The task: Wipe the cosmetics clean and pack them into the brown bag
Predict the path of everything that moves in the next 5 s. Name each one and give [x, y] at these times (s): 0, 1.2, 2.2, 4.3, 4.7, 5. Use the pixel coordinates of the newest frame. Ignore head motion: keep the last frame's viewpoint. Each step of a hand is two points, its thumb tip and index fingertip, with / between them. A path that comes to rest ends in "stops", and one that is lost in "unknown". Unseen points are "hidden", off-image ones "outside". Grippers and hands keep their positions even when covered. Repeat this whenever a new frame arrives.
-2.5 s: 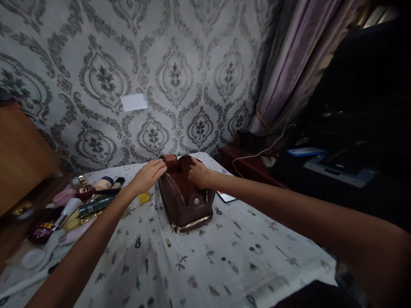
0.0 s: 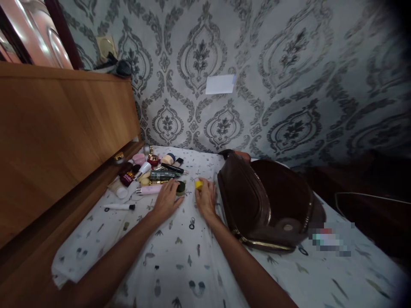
small yellow jar: [198, 184] [178, 185] [179, 186] [180, 183] stops
round dark green jar: [181, 187] [179, 197] [183, 198] stops
pink tube: [150, 190] [145, 191] [162, 203] [149, 217] stops
dark green bottle: [164, 175] [164, 175] [168, 177] [169, 184] stops
gold bottle with round cap: [149, 181] [149, 181] [163, 193] [154, 190] stops
red and gold perfume bottle: [153, 159] [153, 159] [153, 159] [153, 159] [169, 160] [169, 157]
beige and navy round puffs: [168, 158] [168, 158] [168, 158] [168, 158] [178, 153] [184, 149]
left hand: [181, 196]/[182, 184] [176, 187]/[176, 190] [166, 181]/[161, 182] [163, 153]/[162, 148] [170, 163]/[169, 155] [181, 159]/[178, 151]
right hand: [198, 189]/[198, 179] [187, 192]/[180, 188] [187, 191]/[183, 187] [187, 187]/[184, 184] stops

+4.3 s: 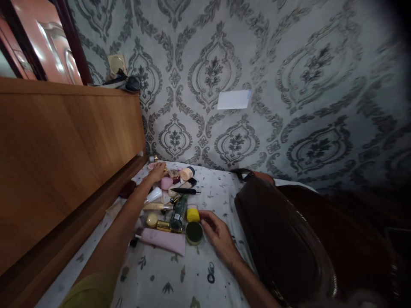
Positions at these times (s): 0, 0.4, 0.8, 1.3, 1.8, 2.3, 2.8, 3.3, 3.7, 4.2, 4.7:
dark green bottle: [179, 213] [179, 213] [179, 213] [177, 233] [187, 265] stops
gold bottle with round cap: [159, 223] [159, 223] [159, 223] [157, 237] [158, 262] [158, 280] stops
glittery gold square compact: hidden hidden hidden hidden hidden [158, 195] [163, 190] [181, 215] [178, 217] [177, 219] [183, 224]
beige and navy round puffs: [187, 174] [186, 173] [194, 169] stops
slim black makeup tube: [184, 191] [184, 191] [184, 191] [180, 207] [174, 221] stops
left hand: [169, 170]/[168, 165] [177, 182]/[176, 173] [190, 178]/[186, 169] [185, 199]/[182, 191] [167, 217]/[171, 207] [160, 206]/[160, 189] [168, 198]/[163, 182] [185, 228]/[183, 196] [183, 233]/[184, 208] [177, 238]/[178, 202] [187, 243]/[186, 205]
right hand: [200, 220]/[195, 214] [201, 219]/[196, 214] [201, 220]/[196, 214] [201, 220]/[197, 214] [201, 221]/[196, 215] [201, 221]/[197, 215] [201, 221]/[196, 216] [196, 225]/[190, 218] [186, 227]/[182, 214] [188, 231]/[185, 217] [188, 232]/[192, 211]

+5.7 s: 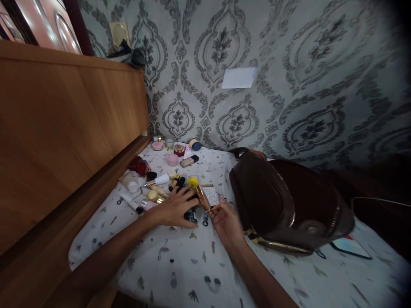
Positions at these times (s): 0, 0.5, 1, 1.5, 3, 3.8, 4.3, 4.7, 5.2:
dark green bottle: [191, 212] [189, 197] stops
gold bottle with round cap: [157, 197] [165, 202] stops
glittery gold square compact: [209, 198] [210, 194] [210, 195] [210, 196] [212, 220] [212, 222] [219, 205] [224, 201] [221, 200]
white wipe: hidden hidden hidden [136, 197] [209, 192] [208, 194] [208, 199] [216, 203] [205, 195]
left hand: [196, 228]/[204, 205] [181, 182]/[183, 176] [139, 178]/[142, 178] [140, 187]/[143, 182] [215, 192]/[208, 193] [213, 191]/[208, 198] [207, 188]/[210, 191] [227, 215]/[219, 182] [214, 196]/[212, 191]
right hand: [217, 199]/[218, 197] [218, 197]/[219, 201] [218, 197]/[220, 201] [218, 197]/[220, 200] [221, 202]/[211, 195] [225, 199]/[213, 193] [236, 193]/[220, 194] [235, 195]/[224, 196] [225, 198]/[225, 193]

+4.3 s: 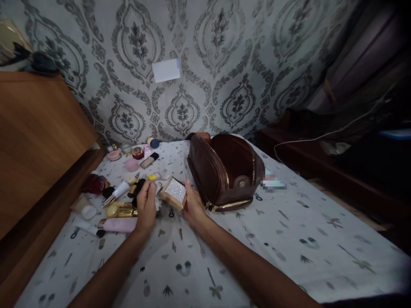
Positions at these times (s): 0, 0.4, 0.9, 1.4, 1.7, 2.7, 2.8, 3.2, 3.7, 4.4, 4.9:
glittery gold square compact: [174, 192] [175, 188] [175, 188] [172, 189] [172, 188] [173, 181] [174, 180] [178, 176] [170, 184] [166, 189] [165, 197]
white wipe: [159, 192] [167, 193] [156, 189] [158, 188] [165, 190] [156, 183] [159, 182] [170, 189] [153, 187] [153, 181] [161, 181]
left hand: [154, 182]/[160, 183] [180, 200]/[164, 173] [164, 187]/[163, 183] [166, 191]/[163, 177] [173, 196]/[166, 174] [162, 186]/[160, 172] [164, 189]/[159, 171] [171, 197]/[173, 183] [155, 183]/[155, 177] [156, 183]/[159, 172] [159, 188]/[167, 179]
right hand: [184, 177]/[174, 183] [181, 179]/[176, 183] [176, 185]/[178, 180] [176, 181]/[174, 184] [175, 182]/[176, 185] [177, 182]/[174, 182] [177, 184]/[176, 184] [181, 180]/[182, 185] [176, 183]/[175, 184] [178, 180]/[160, 187] [170, 188]/[162, 182]

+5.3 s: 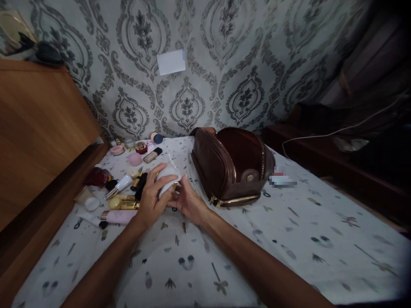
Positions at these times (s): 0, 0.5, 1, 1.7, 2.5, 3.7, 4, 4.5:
glittery gold square compact: [172, 183] [179, 181] [185, 179] [176, 179] [176, 174] [184, 191] [181, 181] [191, 174]
white wipe: [168, 175] [177, 176] [178, 179] [169, 168] [161, 168] [179, 176] [168, 173] [184, 178]
left hand: [170, 185]/[177, 178] [170, 192]/[182, 191] [164, 193]/[171, 199] [171, 185]/[173, 168] [172, 186]/[164, 163] [179, 199]/[182, 176] [170, 184]/[173, 168] [181, 198]/[189, 180]
right hand: [182, 171]/[168, 177] [189, 170]/[169, 170] [190, 168]/[177, 168] [181, 172]/[171, 173] [181, 174]/[180, 164] [181, 173]/[173, 176] [183, 170]/[177, 173] [191, 168]/[185, 167]

